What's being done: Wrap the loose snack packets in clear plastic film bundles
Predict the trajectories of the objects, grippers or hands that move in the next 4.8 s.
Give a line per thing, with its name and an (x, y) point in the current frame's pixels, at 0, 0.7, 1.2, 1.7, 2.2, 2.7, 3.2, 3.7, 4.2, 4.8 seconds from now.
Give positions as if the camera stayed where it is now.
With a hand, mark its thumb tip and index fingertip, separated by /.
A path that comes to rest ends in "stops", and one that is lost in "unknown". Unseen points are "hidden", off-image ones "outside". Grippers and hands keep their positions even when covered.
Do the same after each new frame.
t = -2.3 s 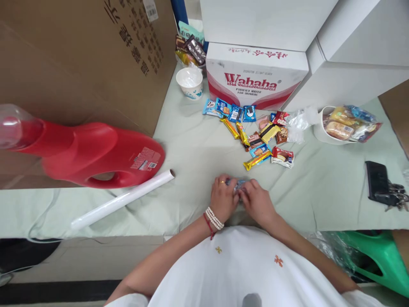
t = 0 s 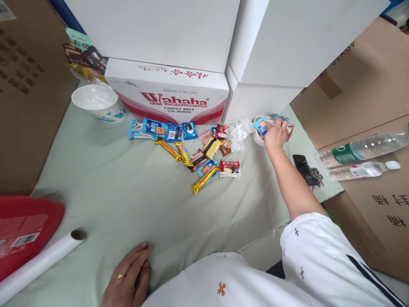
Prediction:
film-wrapped blue snack bundle: (263, 126) (268, 123) (280, 124) (296, 125) (298, 124) (292, 128) stops
white paper bowl of snacks: (265, 132) (270, 129) (277, 126) (289, 123) (290, 121) (285, 125) stops
clear plastic film sheet: (237, 136) (237, 136) (237, 136) (237, 136) (237, 136) (239, 138) (206, 200) (183, 195) (176, 203) (189, 207)
left hand: (147, 265)/(152, 249) (146, 265)/(151, 251) (145, 265)/(151, 251) (146, 265)/(151, 249) (148, 268)/(150, 252) (143, 272)/(148, 258) (192, 225)/(190, 208) (135, 212)/(141, 215) (153, 211)/(159, 211) (185, 210)/(184, 211)
right hand: (269, 126)/(266, 125) (263, 128)/(260, 125) (274, 135)/(269, 129) (290, 142)/(286, 131) (287, 138)/(284, 129) (243, 148)/(241, 147) (208, 207)/(209, 204) (214, 187)/(216, 182) (194, 214)/(187, 207) (180, 214)/(187, 212)

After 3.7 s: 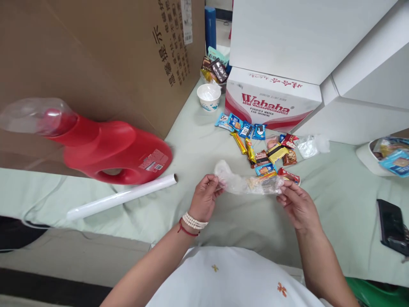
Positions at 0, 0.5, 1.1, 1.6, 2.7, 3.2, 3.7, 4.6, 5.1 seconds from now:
clear plastic film sheet: (248, 182) (239, 186) (246, 195) (246, 198) (238, 206) (242, 202) (236, 201) (230, 201) (233, 198)
left hand: (218, 178)/(216, 183) (227, 183)/(225, 186) (246, 196)/(241, 196) (242, 196)/(239, 196) (226, 184)/(221, 188) (233, 193)/(228, 197) (228, 187)/(225, 192) (208, 188)/(217, 187) (208, 186)/(216, 183)
right hand: (280, 188)/(280, 185) (252, 202)/(249, 194) (241, 196)/(242, 198) (241, 196)/(242, 196) (258, 199)/(258, 199) (261, 183)/(259, 185) (244, 196)/(244, 199) (260, 194)/(258, 193) (261, 212)/(255, 204)

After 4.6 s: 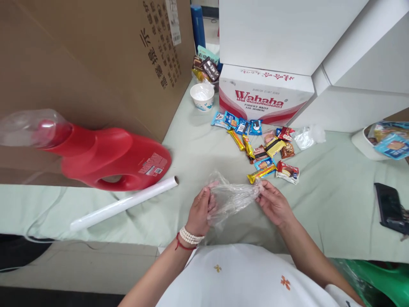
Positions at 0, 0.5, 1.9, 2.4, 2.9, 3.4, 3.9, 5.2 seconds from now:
clear plastic film sheet: (233, 197) (235, 194) (242, 206) (237, 208) stops
bunch of yellow snack bars: (249, 151) (249, 151) (249, 151) (248, 151) (246, 143) (234, 136) (236, 166) (226, 208)
left hand: (210, 186)/(219, 184) (209, 184)/(217, 181) (223, 206)/(226, 188) (221, 221)/(222, 194) (221, 221)/(223, 195) (222, 222)/(222, 195) (223, 222)/(218, 191) (222, 221)/(217, 189)
right hand: (261, 188)/(259, 187) (263, 205)/(257, 198) (286, 226)/(287, 230) (273, 173)/(264, 169) (246, 149)/(255, 148) (232, 142)/(240, 137) (241, 178)/(243, 172) (231, 213)/(228, 192)

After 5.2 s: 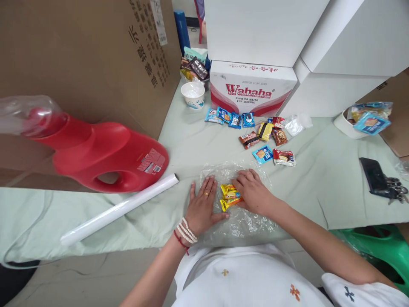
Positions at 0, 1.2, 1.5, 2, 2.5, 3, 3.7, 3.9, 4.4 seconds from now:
clear plastic film sheet: (238, 203) (235, 192) (236, 182) (238, 182) (238, 186) (240, 192) (236, 195) (235, 195) (246, 192)
bunch of yellow snack bars: (231, 197) (238, 196) (238, 196) (230, 194) (241, 193) (233, 195) (231, 197) (230, 197) (241, 194)
left hand: (228, 211)/(218, 181) (208, 216)/(212, 219) (208, 188)/(208, 187) (199, 199)/(203, 186) (233, 197)/(239, 187) (226, 199)/(233, 200) (212, 199)/(215, 196) (213, 198)/(216, 197) (234, 196)/(237, 198)
right hand: (236, 202)/(230, 182) (275, 211)/(267, 212) (265, 179)/(263, 179) (238, 192)/(231, 186) (235, 167)/(233, 151) (250, 201)/(233, 200) (252, 204)/(232, 201) (250, 206)/(233, 200) (259, 187)/(262, 175)

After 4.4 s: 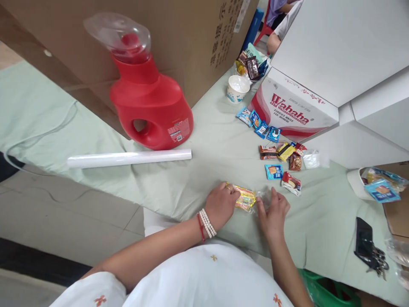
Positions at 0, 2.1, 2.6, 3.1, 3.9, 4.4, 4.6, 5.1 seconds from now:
clear plastic film sheet: (246, 199) (331, 168) hidden hidden (332, 169) stops
bunch of yellow snack bars: (243, 198) (331, 168) hidden hidden (332, 169) stops
clear plastic film sheet: (314, 159) (314, 159) (314, 159) (325, 162) (241, 189) (241, 193) (243, 190) (247, 202)
right hand: (260, 199)/(266, 190) (349, 158)/(340, 160) unknown

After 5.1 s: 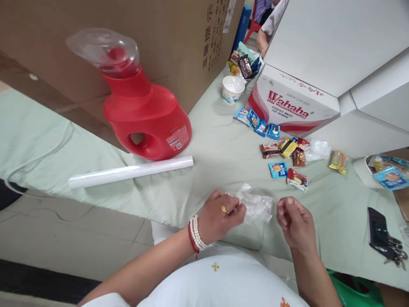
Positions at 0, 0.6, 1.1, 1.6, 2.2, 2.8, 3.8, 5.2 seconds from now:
clear plastic film sheet: (254, 205) (253, 226) (251, 210) (254, 207) (245, 206) (250, 209) (244, 205) (234, 197)
left hand: (234, 209)/(245, 210) (244, 259)/(248, 250) (239, 213)/(243, 207) (258, 217)/(249, 190) (243, 179)/(238, 186) (247, 185)/(245, 175) (258, 188)/(258, 190) (239, 163)/(233, 164)
right hand: (285, 197)/(279, 203) (255, 218)/(255, 224) (259, 217)/(258, 224) (262, 224)/(262, 231) (267, 222)/(264, 228) (256, 193)/(254, 194) (262, 191)/(257, 181) (261, 209)/(256, 209)

